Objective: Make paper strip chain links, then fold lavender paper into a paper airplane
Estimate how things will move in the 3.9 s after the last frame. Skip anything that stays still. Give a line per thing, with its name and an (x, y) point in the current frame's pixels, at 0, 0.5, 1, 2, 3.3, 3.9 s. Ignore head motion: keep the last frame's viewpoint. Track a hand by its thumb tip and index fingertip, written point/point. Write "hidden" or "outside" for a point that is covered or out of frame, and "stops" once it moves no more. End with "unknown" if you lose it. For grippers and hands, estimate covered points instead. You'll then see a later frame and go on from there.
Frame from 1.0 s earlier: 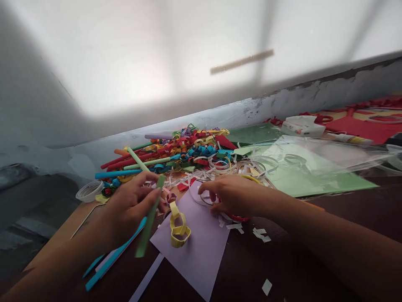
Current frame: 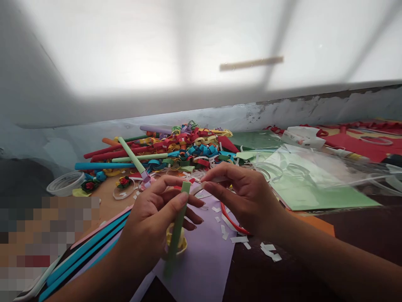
light green paper strip: (177, 228) (190, 235) (203, 243) (200, 241) (199, 248) (199, 249)
thin roll of white tape: (204, 188) (205, 197) (213, 191) hidden hidden hidden
left hand: (193, 191)/(186, 189) (193, 188)/(189, 194) (198, 194)/(193, 199) (197, 197)/(194, 200) (202, 201)/(198, 209) (199, 195)/(198, 204)
right hand: (202, 184)/(201, 186) (197, 193)/(197, 194) (197, 196)/(193, 190) (200, 192)/(191, 188) (198, 192)/(196, 160) (198, 194)/(194, 171)

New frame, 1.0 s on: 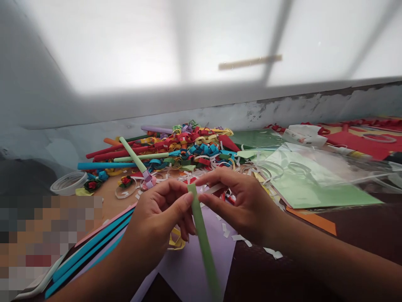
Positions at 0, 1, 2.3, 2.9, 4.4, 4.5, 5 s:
light green paper strip: (204, 239) (202, 237) (200, 244) (200, 244) (172, 247) (179, 243) (168, 233)
thin roll of white tape: (214, 190) hidden hidden hidden hidden (222, 175) (212, 194)
left hand: (199, 192)/(194, 198) (198, 195)/(196, 198) (203, 199)/(199, 207) (200, 193)/(199, 202) (199, 209)/(192, 231) (193, 194)/(193, 218) (179, 179)/(182, 204)
right hand: (198, 194)/(194, 189) (201, 190)/(192, 186) (199, 191)/(197, 159) (199, 193)/(195, 170) unknown

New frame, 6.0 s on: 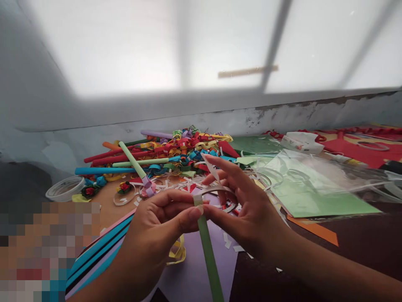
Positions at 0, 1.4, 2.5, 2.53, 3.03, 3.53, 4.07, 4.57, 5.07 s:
light green paper strip: (209, 250) (198, 208) (200, 209) (200, 209) (203, 208) (184, 233) (184, 244) (184, 256) (185, 270)
thin roll of white tape: (220, 200) (219, 207) (219, 207) (219, 207) (220, 208) (214, 219) (214, 212) (213, 207) (213, 201)
left hand: (211, 204)/(198, 202) (207, 206)/(206, 198) (209, 208)/(207, 200) (209, 208)/(208, 200) (211, 211)/(211, 203) (199, 200)/(194, 204) (196, 209)/(193, 218) (194, 234)/(182, 257) (197, 216)/(193, 240)
right hand: (202, 208)/(205, 157) (204, 209)/(200, 161) (203, 212)/(198, 158) (203, 212)/(198, 157) (204, 212)/(197, 155) (194, 216)/(195, 188) unknown

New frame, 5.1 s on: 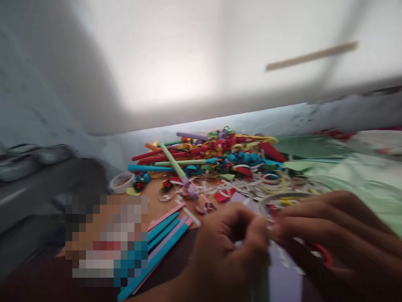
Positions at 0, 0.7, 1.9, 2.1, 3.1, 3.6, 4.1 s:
light green paper strip: (264, 277) (266, 251) (271, 255) (274, 256) (303, 238) (267, 206) (264, 216)
thin roll of white tape: (286, 206) (310, 223) (271, 204) (271, 205) (271, 230) (268, 231) (268, 231)
scissors with red and yellow handles: (317, 250) (317, 250) (317, 250) (317, 250) (317, 250) (317, 250) (293, 221)
left hand: (272, 220)/(265, 245) (245, 186)/(249, 212) (252, 192)/(252, 214) (255, 192)/(253, 216) (270, 206)/(272, 214) (280, 212)/(275, 212) (246, 187)/(238, 193)
right hand: (278, 226)/(269, 232) (284, 197)/(283, 149) (276, 195)/(256, 172) (284, 183)/(259, 168) (266, 200)/(263, 202) (273, 208)/(268, 208) (308, 212)/(311, 204)

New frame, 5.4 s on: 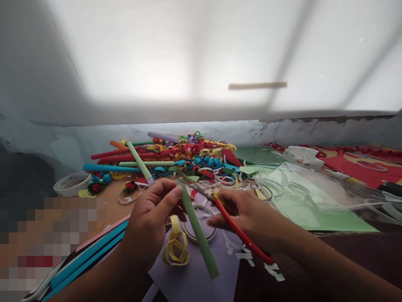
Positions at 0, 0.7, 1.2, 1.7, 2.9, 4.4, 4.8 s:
light green paper strip: (199, 232) (217, 244) (221, 251) (218, 252) (217, 260) (206, 253) (211, 256)
left hand: (187, 186)/(183, 194) (218, 218)/(211, 215) (212, 213)/(215, 219) (216, 214)/(211, 222) (218, 222)/(218, 215) (221, 218)/(214, 214) (218, 222)/(214, 215)
right hand: (206, 217)/(225, 215) (213, 212)/(203, 207) (210, 214)/(204, 218) (220, 194)/(219, 205) (209, 207)/(203, 212) (217, 193)/(214, 200) (211, 207)/(203, 214)

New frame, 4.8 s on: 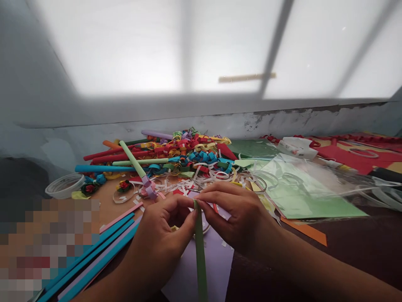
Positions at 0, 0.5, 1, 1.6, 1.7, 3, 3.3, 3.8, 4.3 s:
light green paper strip: (200, 250) (202, 250) (204, 251) (207, 253) (209, 253) (208, 255) (208, 256) (208, 255) (210, 253)
left hand: (208, 217)/(205, 211) (208, 212)/(205, 208) (205, 204)/(207, 205) (198, 207)/(208, 200) (199, 206)/(209, 199) (208, 215)/(210, 207) (208, 216)/(212, 207) (205, 214)/(217, 210) (207, 211)/(218, 206)
right hand: (200, 203)/(193, 210) (201, 198)/(195, 206) (198, 203)/(195, 202) (204, 205)/(196, 205) (204, 206)/(196, 206) (202, 209)/(198, 207) (202, 208)/(199, 211) (202, 208)/(204, 211) (204, 208)/(208, 213)

